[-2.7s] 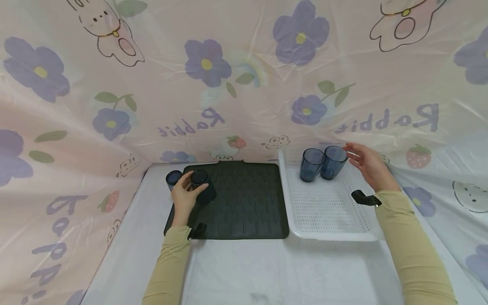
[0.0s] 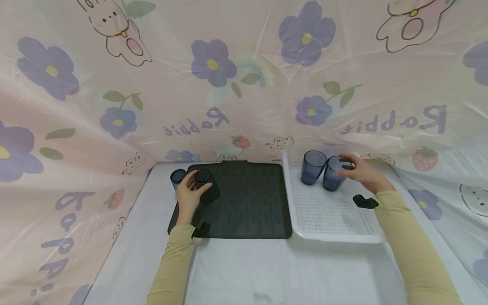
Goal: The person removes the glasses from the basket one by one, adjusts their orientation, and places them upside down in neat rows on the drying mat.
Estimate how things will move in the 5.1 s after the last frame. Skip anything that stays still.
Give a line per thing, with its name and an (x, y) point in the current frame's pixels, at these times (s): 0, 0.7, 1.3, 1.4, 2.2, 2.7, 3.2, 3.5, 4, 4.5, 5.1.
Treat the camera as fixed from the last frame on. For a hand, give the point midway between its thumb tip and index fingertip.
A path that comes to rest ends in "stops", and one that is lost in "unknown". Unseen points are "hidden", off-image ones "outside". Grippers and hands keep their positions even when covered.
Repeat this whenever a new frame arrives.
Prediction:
blue translucent drinking glass: (335, 174) (331, 182) (328, 185) (328, 186) (325, 184) (312, 179) (294, 177) (287, 178) (277, 181) (272, 178) (268, 175)
right hand: (341, 164) (335, 173) (332, 176) (332, 177) (331, 173) (321, 167) (305, 166) (299, 168) (291, 170) (287, 167) (284, 164)

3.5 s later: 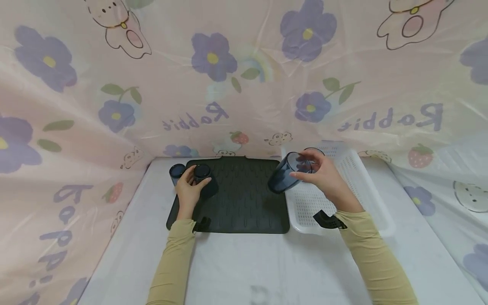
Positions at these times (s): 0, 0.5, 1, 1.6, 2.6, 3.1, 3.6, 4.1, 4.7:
blue translucent drinking glass: (287, 174) (276, 176) (271, 173) (267, 171) (262, 170) (260, 168) (261, 167) (258, 167) (257, 168)
left hand: (203, 171) (203, 171) (203, 171) (202, 172) (201, 174) (199, 174) (212, 170) (226, 173) (236, 173)
right hand: (298, 164) (290, 166) (286, 163) (283, 160) (278, 159) stops

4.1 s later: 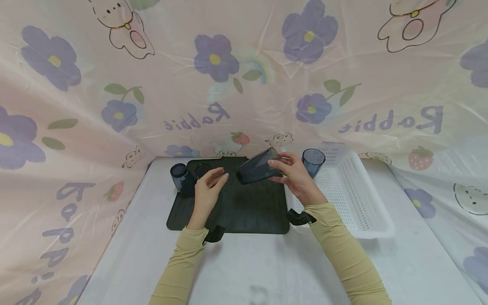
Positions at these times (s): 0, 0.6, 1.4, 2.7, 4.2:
blue translucent drinking glass: (258, 167) (257, 168) (258, 172) (256, 175) (244, 177)
left hand: (226, 173) (236, 173) (245, 177) (241, 177) (227, 174)
right hand: (278, 157) (278, 159) (277, 163) (276, 170) (283, 173)

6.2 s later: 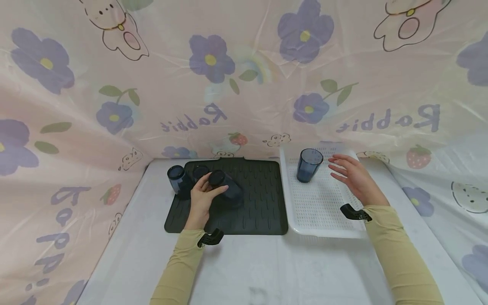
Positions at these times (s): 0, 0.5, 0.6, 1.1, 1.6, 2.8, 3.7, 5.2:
left hand: (221, 180) (224, 179) (224, 178) (227, 177) (228, 175) (228, 171) stops
right hand: (337, 157) (337, 156) (338, 155) (337, 153) (333, 151) (323, 147) (316, 155) (312, 165)

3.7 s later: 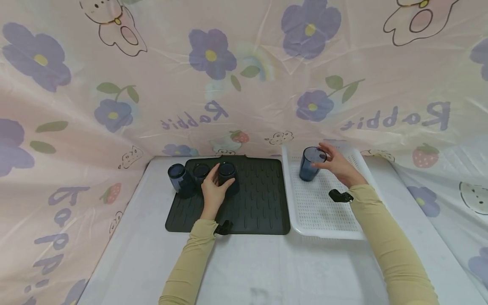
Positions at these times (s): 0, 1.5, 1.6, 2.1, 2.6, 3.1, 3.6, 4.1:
blue translucent drinking glass: (311, 164) (311, 173) (311, 174) (313, 176) (312, 171) (309, 162) (301, 162) (288, 163)
right hand: (320, 153) (315, 164) (316, 165) (317, 167) (317, 161) (316, 153) (311, 153) (303, 153)

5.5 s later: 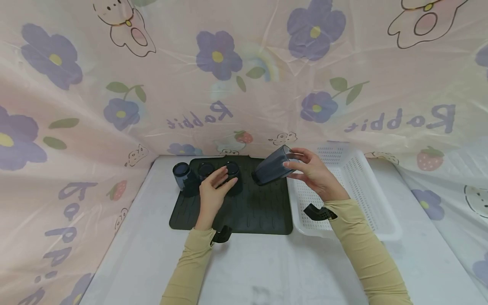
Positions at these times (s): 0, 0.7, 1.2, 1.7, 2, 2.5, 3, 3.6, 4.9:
blue translucent drinking glass: (273, 166) (273, 167) (270, 168) (270, 170) (269, 171) (266, 176) (263, 175) (258, 174) (254, 180)
left hand: (232, 174) (249, 176) (257, 177) (258, 179) (257, 178) (252, 174) (248, 170) (249, 169) (255, 173)
right hand: (291, 156) (291, 157) (288, 159) (288, 161) (288, 165) (283, 174) (288, 170) (304, 168) (308, 170)

